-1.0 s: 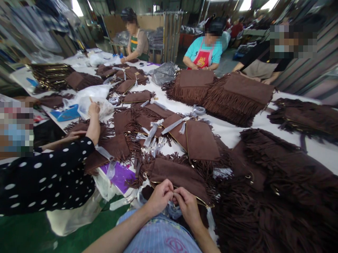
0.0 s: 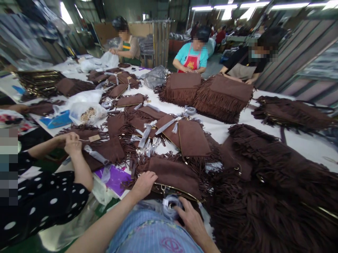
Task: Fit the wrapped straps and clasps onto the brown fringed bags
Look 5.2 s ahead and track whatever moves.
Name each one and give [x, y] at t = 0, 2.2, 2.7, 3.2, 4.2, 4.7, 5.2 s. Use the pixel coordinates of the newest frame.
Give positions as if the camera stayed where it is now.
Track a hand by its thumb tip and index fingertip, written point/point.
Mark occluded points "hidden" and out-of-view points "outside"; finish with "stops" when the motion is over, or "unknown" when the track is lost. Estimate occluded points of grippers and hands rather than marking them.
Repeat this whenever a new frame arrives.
brown fringed bag: [173, 176] [124, 80] [150, 113] stops
brown fringed bag: [193, 138] [193, 138] [192, 137] [188, 153] [185, 179] [182, 178] [171, 185]
left hand: [152, 182]/[158, 179] [119, 82]/[116, 79] [168, 127]/[168, 127] [168, 167]/[166, 173] [166, 175]/[166, 180] [154, 167]/[154, 172] [142, 169]/[144, 162]

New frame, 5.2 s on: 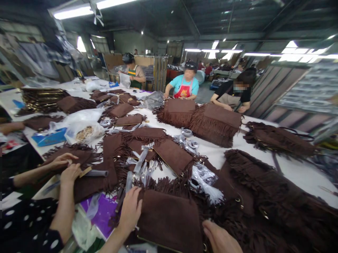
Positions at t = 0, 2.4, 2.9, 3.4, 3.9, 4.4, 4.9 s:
brown fringed bag: [169, 220] hidden [175, 212] stops
coiled plastic-wrapped strap with clasps: [192, 147] [193, 145] [182, 181] [161, 228] [159, 236] [166, 226] [169, 229]
left hand: [138, 200]/[141, 190] [198, 145]/[201, 143] [186, 171]/[187, 171] [158, 222]/[161, 215] [165, 220]/[167, 228] [170, 227]/[175, 210] [178, 236]/[187, 222]
right hand: [208, 229]/[201, 229] [217, 170]/[217, 177] unknown

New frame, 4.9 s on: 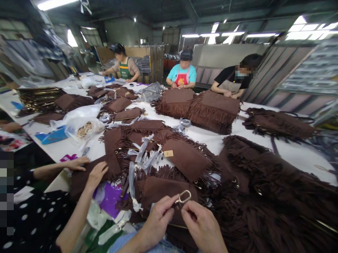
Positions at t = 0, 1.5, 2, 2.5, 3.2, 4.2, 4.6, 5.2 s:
brown fringed bag: [168, 198] [173, 199] [178, 201] [175, 203] [178, 198] stops
coiled plastic-wrapped strap with clasps: [168, 207] hidden outside [176, 231] [161, 206] [163, 206] [163, 207] [160, 208]
left hand: [175, 211]/[184, 200] [157, 222]/[164, 209] [160, 200]/[160, 202] [159, 191]/[160, 194] [158, 187]/[159, 188] [158, 204]/[164, 200] [159, 199]/[162, 201] [158, 199]/[160, 203]

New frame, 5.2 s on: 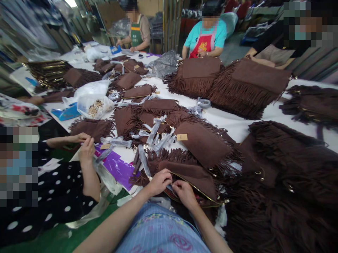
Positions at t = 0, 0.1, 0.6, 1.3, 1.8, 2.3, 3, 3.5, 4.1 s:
coiled plastic-wrapped strap with clasps: [172, 188] [174, 189] [179, 205] [175, 202] [175, 204] [176, 203] [175, 205] [177, 207] [177, 208]
left hand: [170, 181]/[172, 184] [170, 181]/[171, 185] [178, 196]/[179, 200] [174, 191]/[173, 195] [174, 192]/[173, 194] [175, 193]/[173, 191] [173, 195]/[173, 197] [176, 195]/[176, 198] [175, 196]/[176, 201]
right hand: [175, 185]/[173, 190] [178, 187]/[176, 191] [183, 178]/[179, 181] [177, 188]/[175, 191] [178, 191]/[176, 193] [178, 191]/[176, 194] [176, 192]/[176, 197] [180, 194]/[178, 199] [183, 198]/[179, 201]

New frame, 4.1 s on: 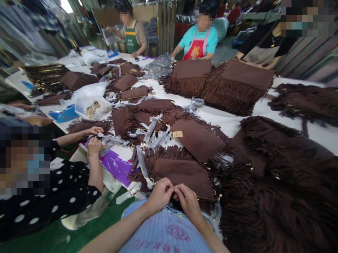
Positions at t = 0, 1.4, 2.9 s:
brown fringed bag: [184, 177] [183, 174] [167, 182]
left hand: [171, 188]/[172, 193] [167, 188]/[171, 189] [190, 191]/[197, 187]
right hand: [178, 189]/[174, 193] [189, 187]/[187, 191] [186, 201]/[188, 214]

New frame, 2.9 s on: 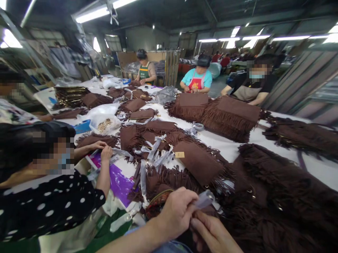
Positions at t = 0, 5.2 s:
left hand: [193, 208]/[199, 204] [197, 134]/[199, 136]

